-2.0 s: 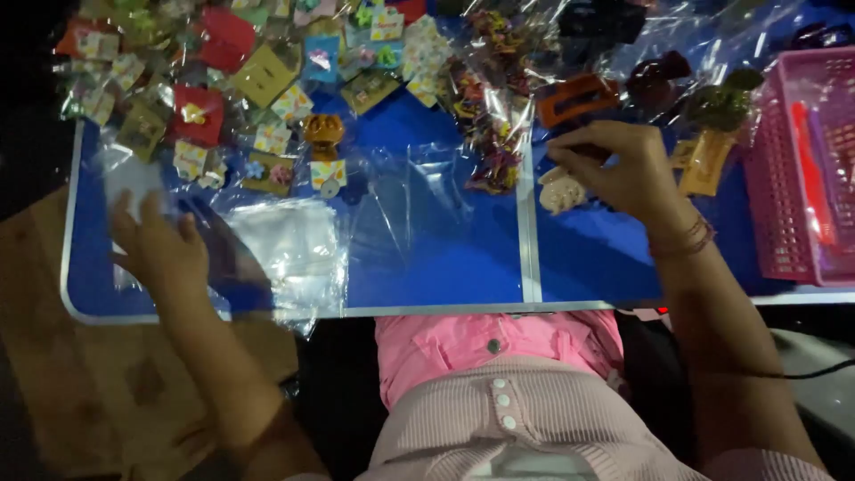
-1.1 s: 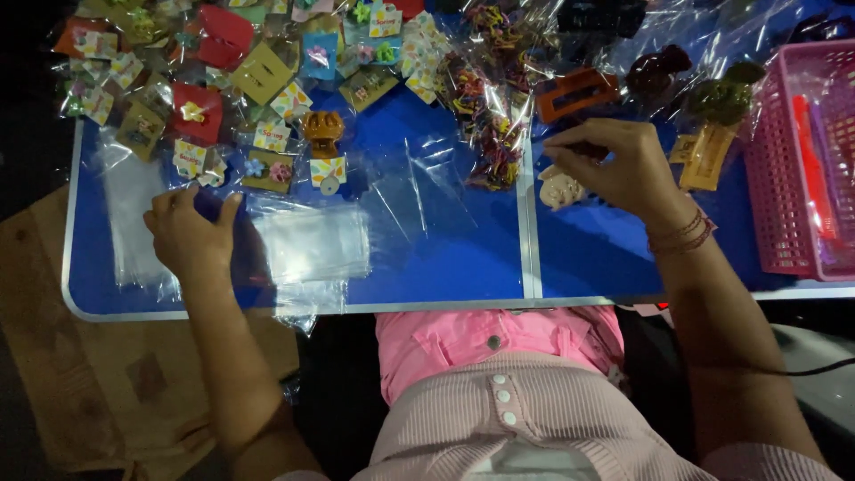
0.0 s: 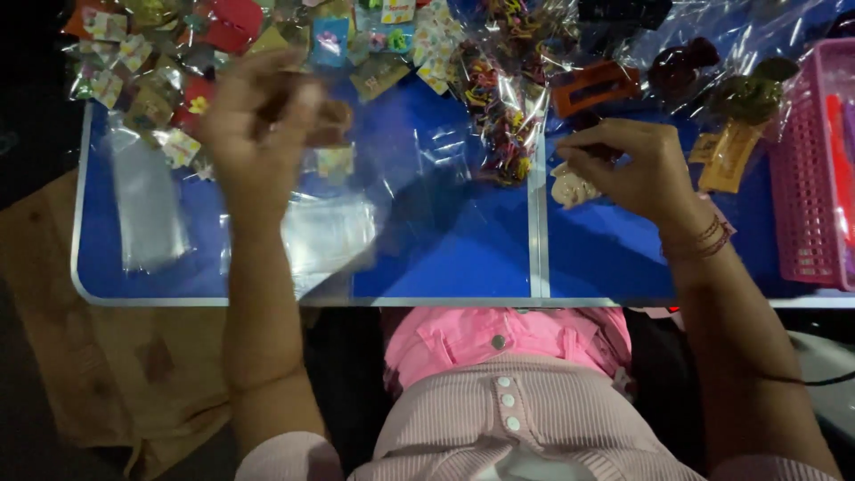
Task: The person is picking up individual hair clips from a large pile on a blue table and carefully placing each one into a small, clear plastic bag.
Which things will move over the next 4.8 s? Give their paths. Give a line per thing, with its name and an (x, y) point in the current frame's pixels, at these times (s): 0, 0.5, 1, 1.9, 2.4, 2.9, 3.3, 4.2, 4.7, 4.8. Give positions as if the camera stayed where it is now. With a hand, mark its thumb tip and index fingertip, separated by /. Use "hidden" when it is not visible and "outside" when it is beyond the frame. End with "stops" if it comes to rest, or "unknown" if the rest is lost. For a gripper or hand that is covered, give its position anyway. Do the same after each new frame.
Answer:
dark maroon rectangular hair clip: (596, 139) (596, 139) (596, 139) (596, 139) (596, 139) (596, 139) (596, 139) (599, 142) (533, 195) (541, 193)
small clear plastic bag: (321, 127) (480, 203) (480, 199) (498, 225) (485, 238) (499, 241) (507, 233) (495, 242) (507, 256) (508, 255)
left hand: (312, 91)/(300, 60) (470, 147)/(456, 119) (461, 202)/(451, 166) (500, 193)/(507, 161) (498, 214)/(494, 171) (523, 215)/(515, 166) (516, 203)/(512, 190) (502, 198)/(501, 207) (517, 224)/(507, 219) (518, 225)/(508, 217)
right hand: (561, 158)/(559, 142) (507, 210)/(502, 147) (520, 179)/(516, 165) (530, 205)/(520, 191) (606, 136)/(614, 114) (519, 206)/(515, 196) (524, 191)/(515, 173) (606, 134)/(621, 126) (531, 180)/(542, 173) (539, 172)/(548, 165)

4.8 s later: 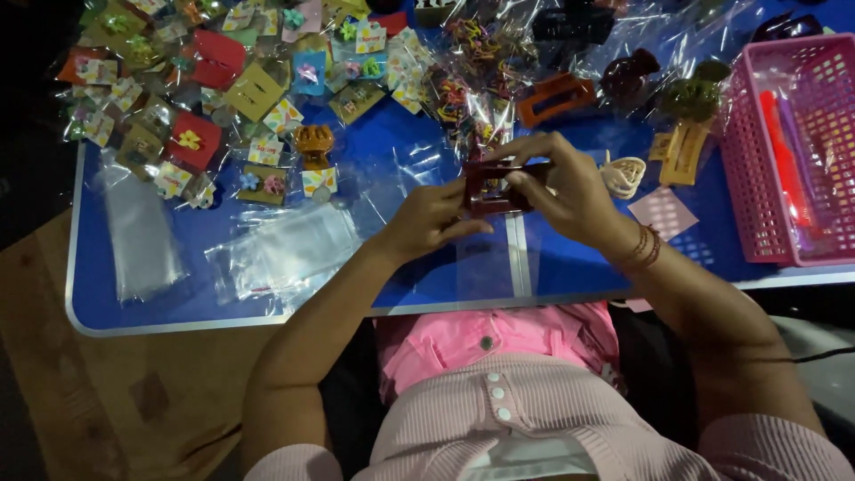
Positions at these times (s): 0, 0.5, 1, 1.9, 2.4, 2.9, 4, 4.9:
dark maroon rectangular hair clip: (505, 188) (511, 184) (505, 192) (506, 185) (501, 186) (512, 191) (519, 200) (513, 202)
small clear plastic bag: (486, 254) (486, 251) (476, 246) (471, 236) (470, 235) (469, 239) (471, 243) (467, 248)
left hand: (493, 224)/(484, 218) (491, 230)/(470, 223) (486, 226)/(470, 220) (478, 211)/(467, 200) (484, 211)/(461, 199) (491, 215)/(467, 203) (490, 228)/(481, 220) (492, 229)/(481, 221)
right hand: (506, 173)/(514, 165) (513, 169)/(515, 157) (510, 180)/(508, 170) (508, 186)/(504, 170) (501, 200)/(496, 177) (496, 213)/(486, 186) (510, 216)/(494, 178) (501, 224)/(485, 193)

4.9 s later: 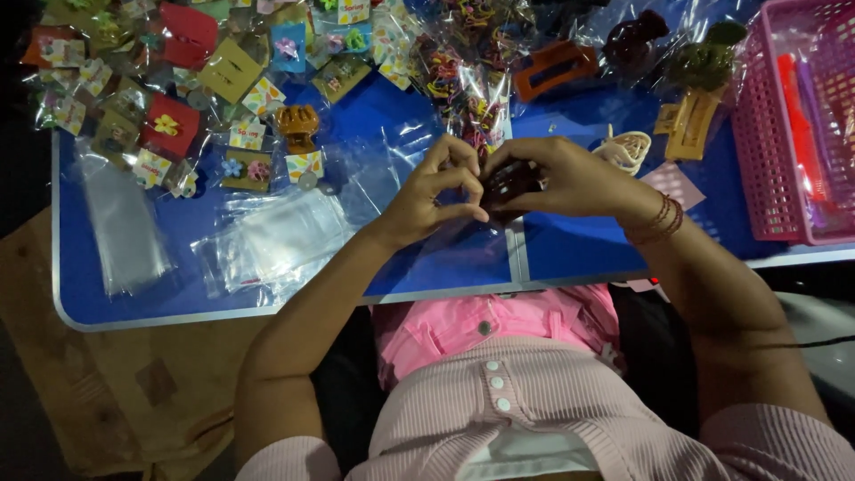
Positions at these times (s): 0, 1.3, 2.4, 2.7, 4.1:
dark maroon rectangular hair clip: (512, 184) (505, 176) (505, 162) (506, 156) (484, 165)
small clear plastic bag: (464, 234) (450, 225) (468, 201) (478, 200) (467, 207)
left hand: (489, 214)/(477, 204) (478, 188)/(462, 185) (462, 163)/(472, 135) (483, 195)/(475, 147) (486, 189)/(478, 141)
right hand: (499, 208)/(481, 174) (507, 199)/(482, 157) (493, 187)/(487, 126) (491, 177)/(488, 116) (499, 153)/(499, 142)

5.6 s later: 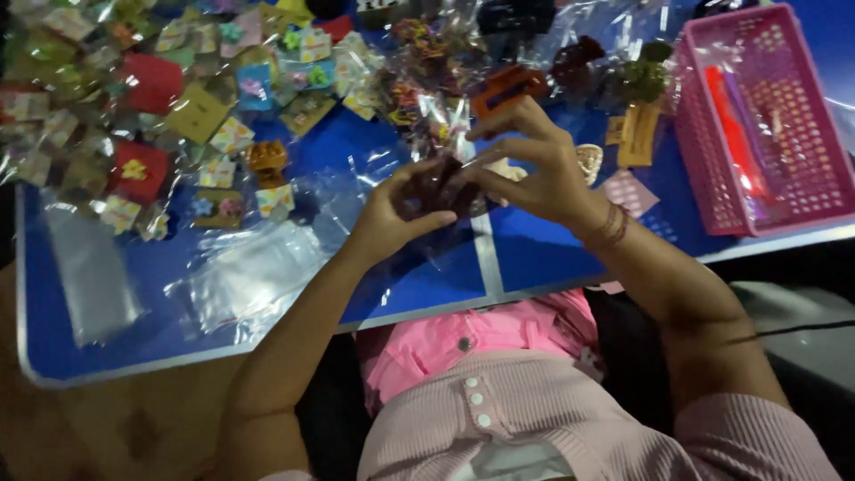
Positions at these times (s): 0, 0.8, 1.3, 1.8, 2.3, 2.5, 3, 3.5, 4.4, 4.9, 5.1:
dark maroon rectangular hair clip: (436, 188) (435, 203) (427, 200) (430, 161) (423, 165) (420, 168) (413, 172) (404, 173) (418, 167) (417, 170) (410, 174)
small clear plastic bag: (430, 220) (436, 225) (429, 212) (436, 160) (432, 165) (430, 169) (429, 167) (424, 168) (434, 160) stops
left hand: (450, 216)/(435, 157) (460, 229)/(447, 173) (458, 218)/(448, 165) (420, 187)/(398, 139) (426, 189)/(398, 134) (393, 170)/(387, 133) (416, 183)/(398, 142) (411, 178)/(390, 141) (407, 172)/(390, 139) (406, 170)/(386, 133) (438, 200)/(409, 145)
right hand: (463, 173)/(474, 166) (460, 207)/(457, 192) (458, 231)/(445, 205) (468, 176)/(469, 148) (462, 182)/(457, 154) (461, 182)/(453, 158) (454, 194)/(442, 174) (451, 199)/(429, 175) (460, 180)/(455, 178) (461, 181)/(455, 176) (462, 184)/(452, 183)

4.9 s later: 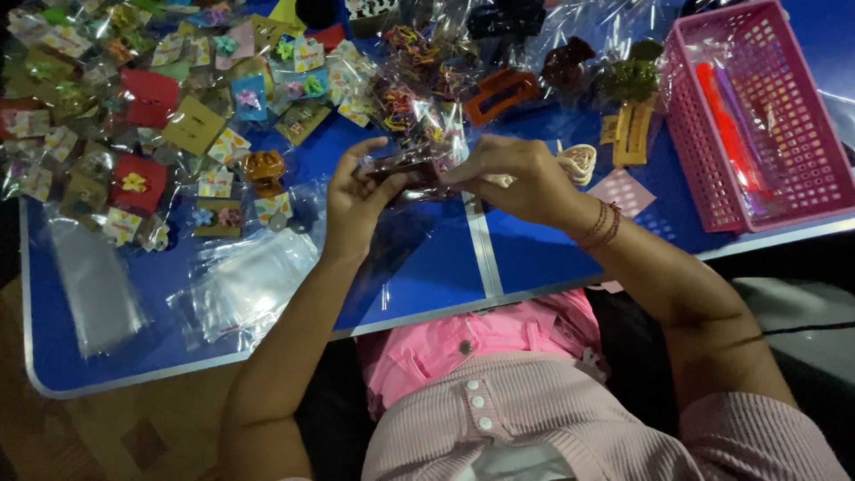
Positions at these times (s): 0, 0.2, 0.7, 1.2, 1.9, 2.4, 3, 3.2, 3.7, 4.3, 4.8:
dark maroon rectangular hair clip: (412, 176) (405, 181) (398, 183) (397, 166) (440, 190) (442, 192) (446, 207) (439, 201) (455, 188) hidden hidden
small clear plastic bag: (427, 167) (424, 165) (419, 171) (422, 155) (439, 163) (442, 175) (442, 183) (437, 173) (449, 165) (586, 74) hidden
left hand: (401, 176)/(381, 140) (434, 205)/(403, 152) (433, 199)/(402, 150) (399, 182)/(373, 141) (423, 201)/(421, 155) (429, 194)/(414, 176) (413, 195)/(404, 156) (429, 199)/(422, 172) (441, 209)/(424, 162) (424, 195)/(409, 161) (384, 183)/(380, 172)
right hand: (455, 185)/(449, 181) (456, 189)/(446, 188) (451, 204)/(443, 199) (472, 145)/(476, 132) (477, 147)/(495, 108) (468, 170)/(470, 139) (475, 154)/(470, 142) (474, 159)/(469, 129) (471, 177)/(463, 144) (596, 38)/(589, 9) (564, 68)/(545, 79)

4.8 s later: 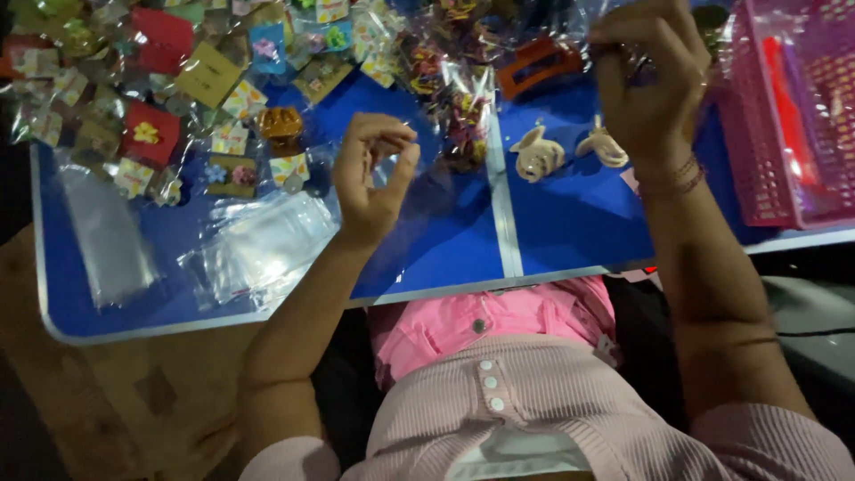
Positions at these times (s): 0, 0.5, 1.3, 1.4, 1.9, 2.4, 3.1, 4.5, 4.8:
small clear plastic bag: hidden hidden hidden (240, 255) (278, 249) (268, 253) (441, 203) (451, 134) (441, 128)
left hand: (410, 147)/(406, 135) (51, 223)/(51, 202) (180, 278)/(159, 243) (233, 260)/(201, 230) (265, 249)/(258, 238) (218, 223)/(202, 214) (415, 187)/(412, 180) (412, 111)/(412, 93) (400, 105)/(394, 77)
right hand: (620, 29)/(598, 39) (592, 51)/(571, 70) (429, 326)/(399, 306) (437, 322)/(409, 302) (454, 301)/(430, 284) (453, 297)/(436, 281) (487, 227)/(468, 111) (483, 125)/(492, 85) (465, 160)/(459, 117)

